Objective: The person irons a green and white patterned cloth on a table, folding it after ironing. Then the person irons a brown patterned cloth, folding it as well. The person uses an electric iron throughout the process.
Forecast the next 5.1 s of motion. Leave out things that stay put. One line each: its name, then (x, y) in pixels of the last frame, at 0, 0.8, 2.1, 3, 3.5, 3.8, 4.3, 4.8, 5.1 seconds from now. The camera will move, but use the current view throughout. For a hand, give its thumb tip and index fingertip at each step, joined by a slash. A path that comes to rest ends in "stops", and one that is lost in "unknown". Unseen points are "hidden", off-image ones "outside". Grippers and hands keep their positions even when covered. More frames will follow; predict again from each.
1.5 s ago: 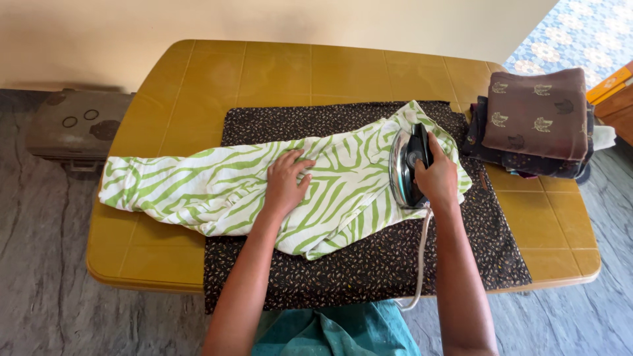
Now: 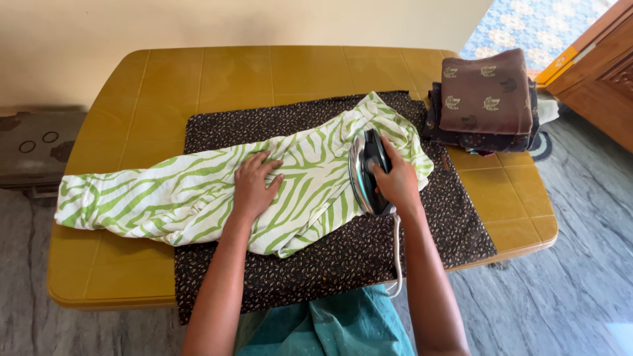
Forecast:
black and chrome electric iron: (370, 173) (367, 194) (408, 201) (415, 180) (424, 204) (431, 198) (310, 196) (307, 172) (360, 150)
left hand: (284, 177)/(281, 165) (284, 178)/(282, 165) (298, 181)/(296, 162) (307, 194)/(306, 176) (308, 194)/(307, 175) (308, 193)/(307, 176) (251, 158)/(244, 145) stops
right hand: (371, 167)/(384, 135) (367, 189)/(376, 155) (409, 195)/(424, 163) (416, 174)/(432, 143) (425, 198)/(442, 167) (431, 190)/(453, 163) (310, 190)/(312, 156) (310, 164)/(308, 131) (367, 141)/(371, 108)

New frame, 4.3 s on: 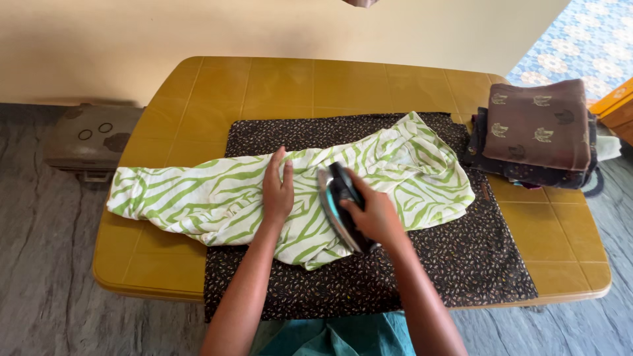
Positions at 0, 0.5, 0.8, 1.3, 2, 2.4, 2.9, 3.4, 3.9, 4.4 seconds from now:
black and chrome electric iron: (343, 208) (342, 182) (399, 164) (407, 162) (405, 151) (417, 189) (387, 219) (351, 221) (387, 201) (316, 194)
left hand: (289, 162)/(282, 148) (292, 162)/(277, 151) (292, 163)/(279, 151) (289, 162)/(276, 148) (291, 162)/(277, 147) (291, 162)/(278, 149) (292, 162)/(280, 148) (294, 163)/(283, 152) (273, 158)/(269, 146) (261, 157)/(258, 146)
right hand: (345, 202)/(350, 167) (346, 174)/(348, 141) (408, 157)/(415, 123) (415, 156)/(427, 126) (414, 143)/(424, 113) (420, 185)/(432, 151) (387, 215)/(396, 176) (353, 219)/(351, 180) (381, 195)/(392, 160) (321, 186)/(313, 150)

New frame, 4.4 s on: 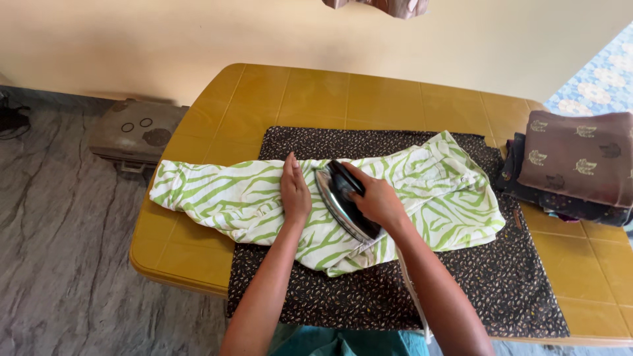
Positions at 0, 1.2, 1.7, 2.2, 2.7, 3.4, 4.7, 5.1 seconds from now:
black and chrome electric iron: (345, 202) (508, 246) (512, 248) (514, 249) (497, 228) (365, 183) (376, 209) (428, 187)
green and white patterned garment: (324, 210) (337, 202) (389, 209) (409, 204) (401, 205) (413, 199) stops
left hand: (295, 162)/(292, 153) (185, 182)/(166, 184) (376, 118)/(358, 97) (396, 203)/(382, 176) (368, 190)/(353, 167) (339, 192)/(330, 161) (337, 187)/(340, 173) (341, 194)/(340, 172)
right hand: (350, 195)/(345, 159) (509, 240)/(531, 208) (513, 241)/(536, 212) (515, 239)/(538, 211) (493, 224)/(518, 188) (365, 167)/(374, 142) (387, 200)/(389, 162) (440, 177)/(447, 141)

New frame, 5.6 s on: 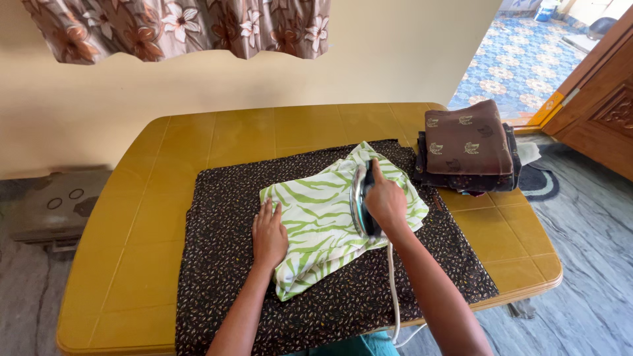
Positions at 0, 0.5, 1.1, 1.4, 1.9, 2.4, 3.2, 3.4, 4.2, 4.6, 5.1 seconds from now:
black and chrome electric iron: (367, 200) (385, 195) (448, 242) (452, 240) (448, 240) (445, 246) (451, 240) stops
green and white patterned garment: (336, 218) (336, 218) (336, 218) (336, 218) (336, 218) (343, 218) (314, 225) (295, 230) (294, 225) (299, 194) (318, 234)
left hand: (280, 223)/(277, 203) (279, 221)/(278, 203) (367, 227)/(358, 202) (414, 201)/(398, 176) (405, 182)/(391, 163) (307, 212)/(294, 191) (250, 239)/(240, 211) (228, 245)/(223, 216) (225, 224)/(231, 203) (210, 194)/(228, 172) (256, 243)/(247, 217)
right hand: (379, 192)/(378, 160) (394, 184)/(390, 151) (456, 233)/(457, 196) (459, 232)/(461, 197) (455, 231)/(457, 196) (450, 230)/(457, 195) (339, 268)/(340, 223) (335, 260)/(337, 220) (344, 225)/(354, 203) (378, 181)/(386, 160) (328, 250)/(329, 220)

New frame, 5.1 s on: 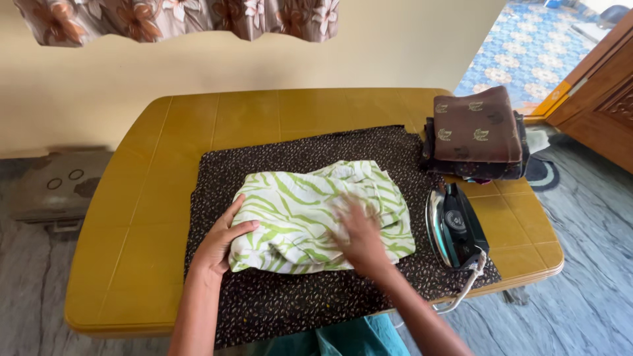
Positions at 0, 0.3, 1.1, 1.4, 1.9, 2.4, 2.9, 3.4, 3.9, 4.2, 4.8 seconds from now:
black and chrome electric iron: (455, 226) (455, 226) (455, 226) (455, 226) (455, 226) (455, 226) (456, 224) (426, 203) (367, 201) (359, 186) (369, 206)
green and white patterned garment: (319, 218) (349, 213) (356, 214) (359, 210) (360, 216) (356, 211) (337, 209) stops
left hand: (256, 225)/(247, 199) (331, 207)/(303, 171) (347, 158)/(339, 151) (368, 148)/(363, 147) (371, 159)/(361, 156) (385, 211)/(371, 182) (399, 258)/(397, 220) (398, 260)/(399, 253) (378, 234)/(364, 207) (379, 232)/(362, 204) (349, 209)/(340, 183)
right hand: (329, 234)/(331, 203) (354, 219)/(344, 201) (368, 224)/(370, 200) (383, 223)/(390, 202) (392, 223)/(398, 210) (396, 221)/(400, 208) (460, 213)/(479, 191) (438, 194)/(444, 161) (372, 192)/(366, 164) (364, 175)/(359, 149) (373, 196)/(369, 166)

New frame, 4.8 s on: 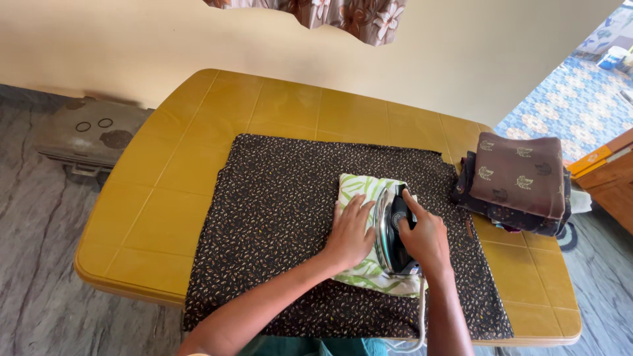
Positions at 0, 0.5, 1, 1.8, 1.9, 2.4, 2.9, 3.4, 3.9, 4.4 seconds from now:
black and chrome electric iron: (397, 230) (388, 224) (373, 210) (355, 215) (352, 224) (345, 209) (361, 217) (389, 244) (396, 224) (425, 241)
left hand: (375, 228)/(371, 200) (356, 222)/(354, 203) (344, 219)/(342, 195) (331, 196)/(326, 189) (331, 191)/(325, 188) (327, 187)/(320, 186) (339, 209)/(333, 191) (338, 211)/(349, 201) (338, 211)/(347, 201) (348, 213)/(345, 191)
right hand: (404, 221)/(406, 190) (393, 208)/(395, 180) (379, 194)/(383, 167) (361, 198)/(362, 169) (359, 212)/(360, 181) (349, 194)/(349, 164) (371, 203)/(374, 175) (395, 230)/(396, 197) (404, 212)/(408, 182) (437, 228)/(447, 202)

